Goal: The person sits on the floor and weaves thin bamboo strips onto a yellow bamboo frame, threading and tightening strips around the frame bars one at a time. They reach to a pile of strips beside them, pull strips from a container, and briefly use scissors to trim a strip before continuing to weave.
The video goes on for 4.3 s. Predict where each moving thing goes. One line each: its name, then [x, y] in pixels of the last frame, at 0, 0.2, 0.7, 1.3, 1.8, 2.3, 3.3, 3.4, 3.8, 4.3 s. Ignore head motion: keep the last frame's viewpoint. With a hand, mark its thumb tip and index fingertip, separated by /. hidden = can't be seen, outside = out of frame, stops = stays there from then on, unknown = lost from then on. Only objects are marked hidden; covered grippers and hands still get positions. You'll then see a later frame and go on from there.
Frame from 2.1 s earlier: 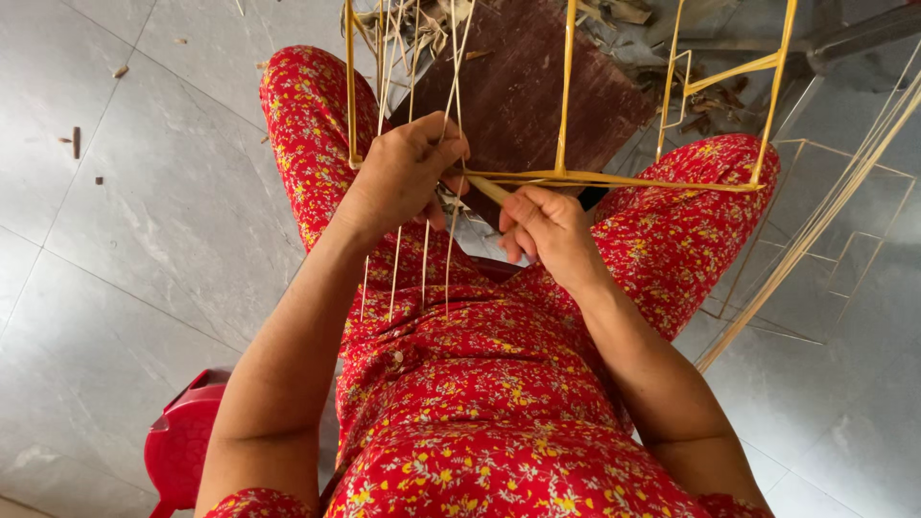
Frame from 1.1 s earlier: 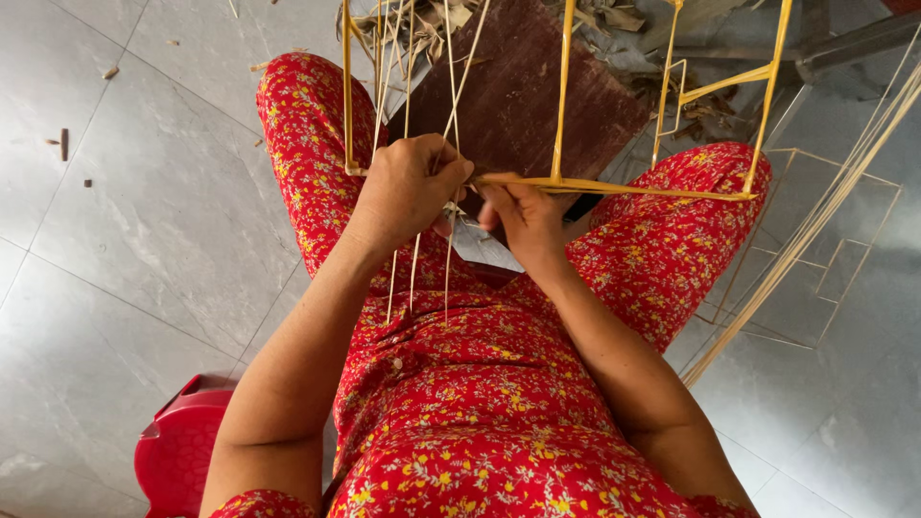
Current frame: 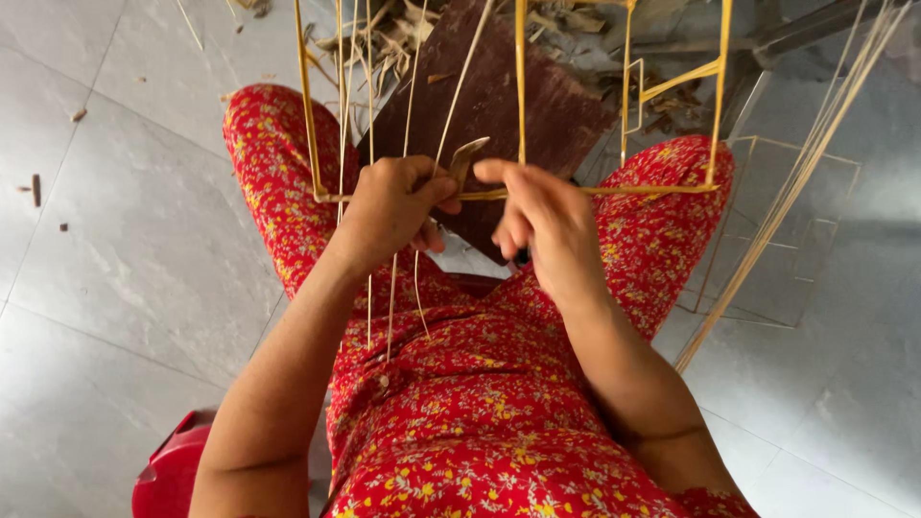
yellow rectangular basket frame: [521, 95] [521, 75] [515, 68] [507, 55] [491, 61] [489, 68] [485, 80] [488, 80] [483, 85] [484, 72]
short dried leaf strip: [463, 158] [462, 154] [457, 152] [446, 151] [432, 159] [429, 159] stops
thin bamboo strip: hidden hidden hidden hidden hidden hidden [780, 270] [794, 265] [849, 295] [753, 244]
left hand: [449, 183]/[453, 192] [448, 183]/[450, 194] [444, 184]/[447, 192] [433, 186]/[436, 195] [419, 188]/[424, 195] stops
right hand: [519, 181]/[484, 177] [676, 447]/[658, 476] outside outside/[896, 347] [729, 262]/[741, 272] [731, 270]/[728, 272] [755, 294]/[749, 290] [755, 295]/[751, 286] [821, 308]/[819, 304] [741, 259]/[738, 250]

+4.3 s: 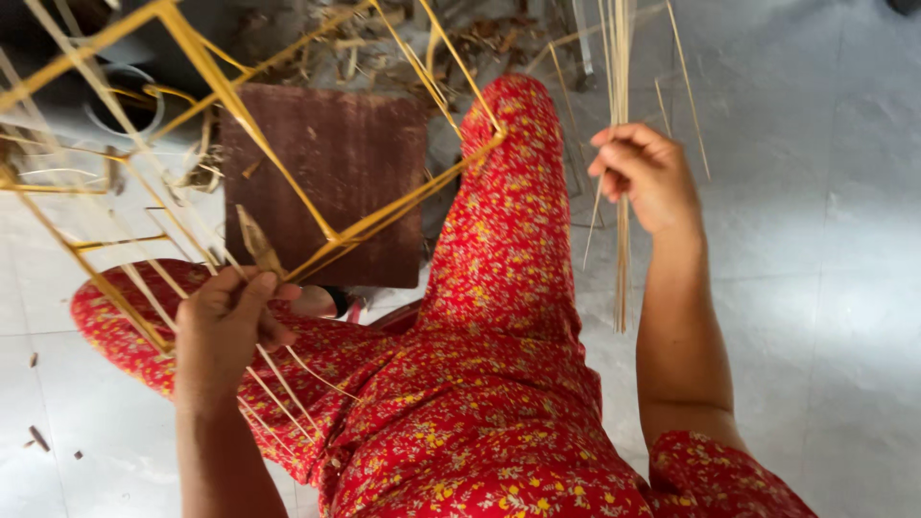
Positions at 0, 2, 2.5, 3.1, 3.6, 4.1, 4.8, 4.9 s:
yellow rectangular basket frame: [259, 141] [246, 107] [251, 112] [246, 131] [249, 138] [253, 138] stops
short dried leaf strip: [258, 242] [276, 216] [270, 216] [253, 243] stops
pair of thin bamboo strips: hidden hidden hidden hidden [654, 130] [636, 121] [673, 147] [669, 149]
left hand: [267, 276]/[277, 277] [285, 244]/[287, 254] [276, 252]/[286, 252] [256, 274]/[267, 272] stops

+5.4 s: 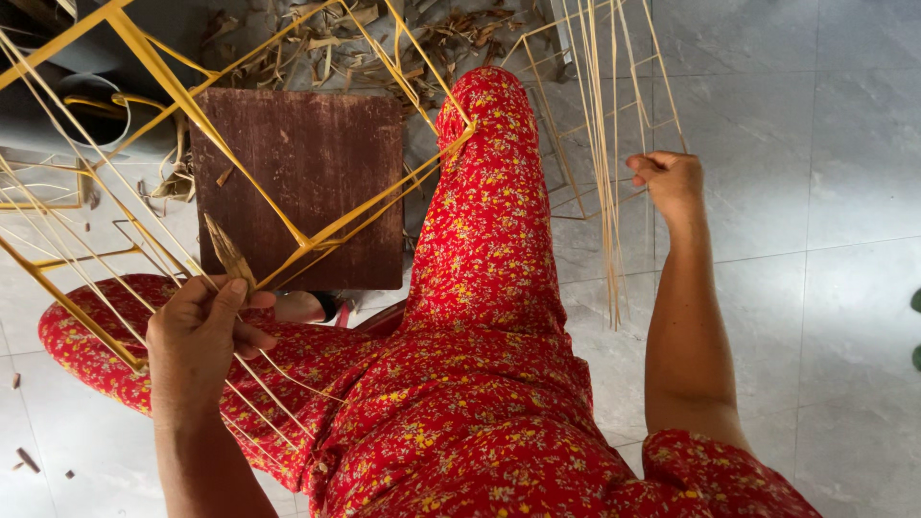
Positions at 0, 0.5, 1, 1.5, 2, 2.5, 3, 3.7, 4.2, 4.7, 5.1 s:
pair of thin bamboo strips: [639, 122] [646, 124] [635, 119] [660, 143] [665, 146] [621, 125] [636, 127] [620, 150] [656, 156] [682, 76] [707, 86]
right hand: [632, 160]/[631, 159] [632, 165]/[627, 169] [616, 172]/[620, 165] [630, 165]/[627, 167] [633, 160]/[635, 156] [590, 154]/[598, 155] [606, 147]/[609, 156] [629, 161]/[613, 169] [667, 170]/[671, 205] [690, 73]/[678, 95] [757, 40]/[725, 55]

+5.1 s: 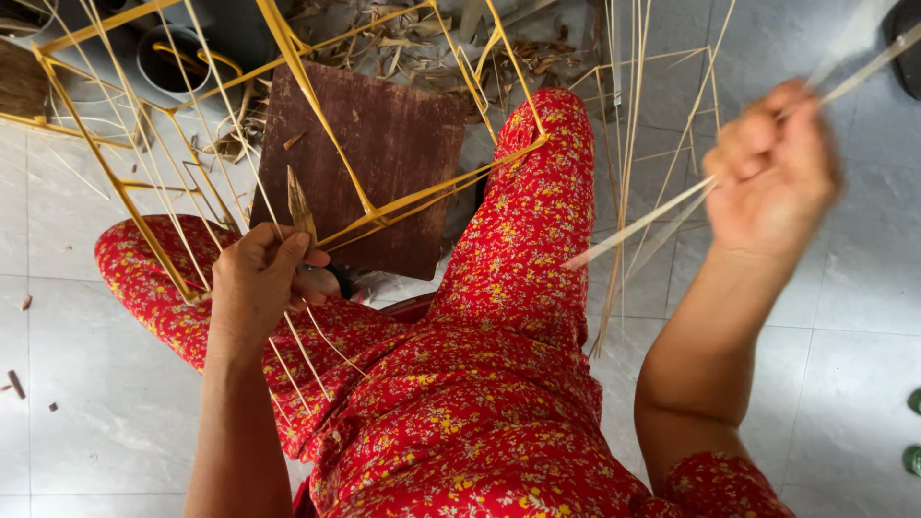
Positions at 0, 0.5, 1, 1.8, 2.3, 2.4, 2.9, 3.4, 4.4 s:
yellow rectangular basket frame: [319, 112] [327, 115] [329, 111] [336, 118] [342, 126] [340, 125] [349, 137] [358, 151] [360, 154]
pair of thin bamboo strips: [763, 144] [600, 83] [434, 20] [406, 57] [430, 66] [398, 86] [308, 162] [327, 206] [335, 227]
left hand: [301, 235]/[309, 242] [304, 231]/[313, 238] [313, 227]/[319, 237] [313, 227]/[320, 235] [316, 225]/[319, 231] stops

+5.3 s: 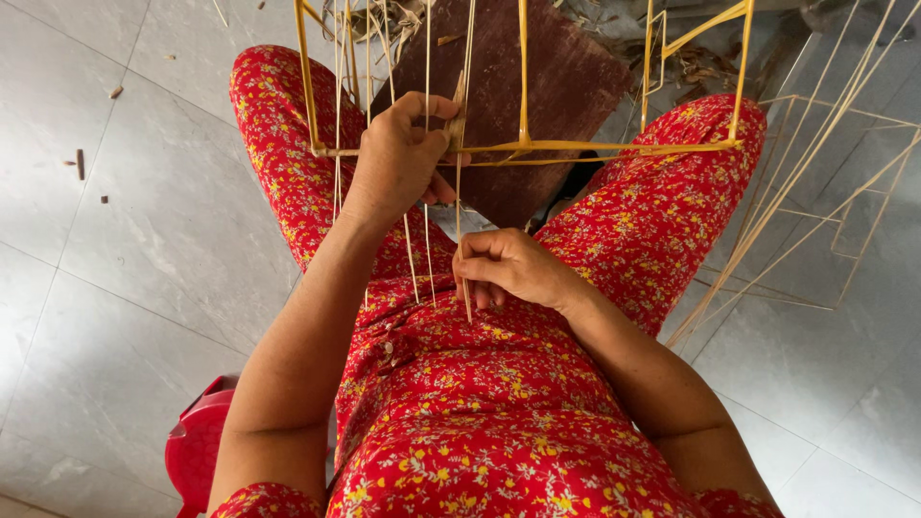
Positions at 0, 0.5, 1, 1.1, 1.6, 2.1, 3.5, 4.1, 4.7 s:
yellow rectangular basket frame: [524, 75] [525, 69] [523, 66] [523, 63] [521, 66] [522, 67] [523, 54] [522, 15] [524, 46]
short dried leaf strip: [458, 115] [456, 116] [454, 115] [454, 114] [448, 125] [449, 128] [463, 150] [469, 139] [477, 157]
pair of thin bamboo strips: [460, 151] [460, 153] [458, 149] [458, 144] [455, 150] [459, 151] [448, 132] [440, 101] [445, 118]
left hand: [441, 135]/[452, 112] [438, 136]/[454, 88] [435, 139]/[447, 106] [439, 133]/[453, 93] [427, 135]/[449, 90] [433, 133]/[452, 117] [460, 141]/[452, 138] [460, 123]/[445, 131] [458, 131]/[460, 152]
right hand: [460, 262]/[463, 279] [474, 143]/[461, 113] [461, 180]/[453, 182] [454, 182]/[449, 186] [453, 186]/[445, 183] [458, 184]/[448, 173] [480, 140]/[468, 160] [487, 138]/[470, 112] [487, 169]/[480, 180]

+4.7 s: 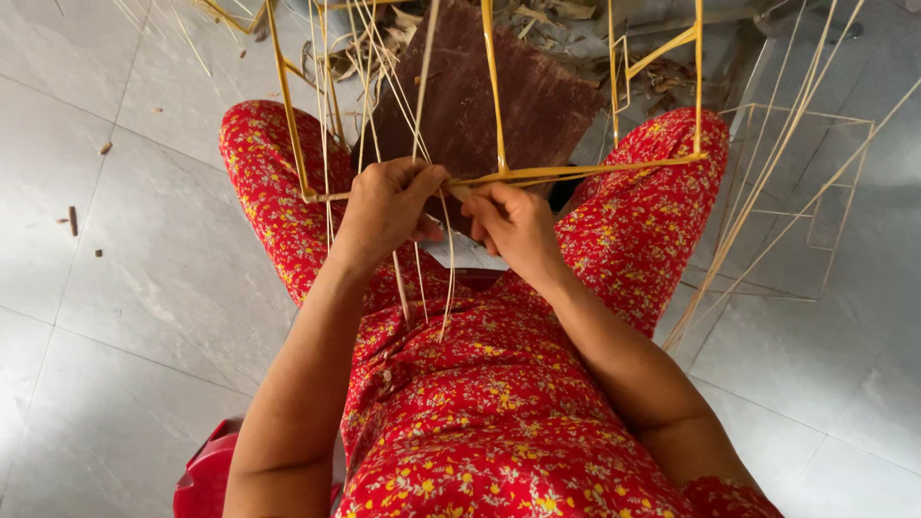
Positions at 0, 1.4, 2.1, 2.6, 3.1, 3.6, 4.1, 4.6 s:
yellow rectangular basket frame: [494, 89] [478, 35] [477, 50] [485, 33] [499, 63] [498, 70] stops
pair of thin bamboo strips: [427, 158] [397, 35] [402, 33] [412, 46] [444, 115] [443, 124] stops
long dried leaf strip: hidden hidden hidden outside [617, 182] [609, 215] [603, 165] [591, 166]
left hand: [440, 169]/[444, 187] [442, 176]/[447, 180] [448, 187]/[450, 190] [449, 171]/[454, 171] [462, 176]/[460, 169] [437, 186]/[461, 165] [459, 180]/[461, 173] [464, 175]/[461, 177]
right hand: [471, 200]/[465, 210] outside unknown

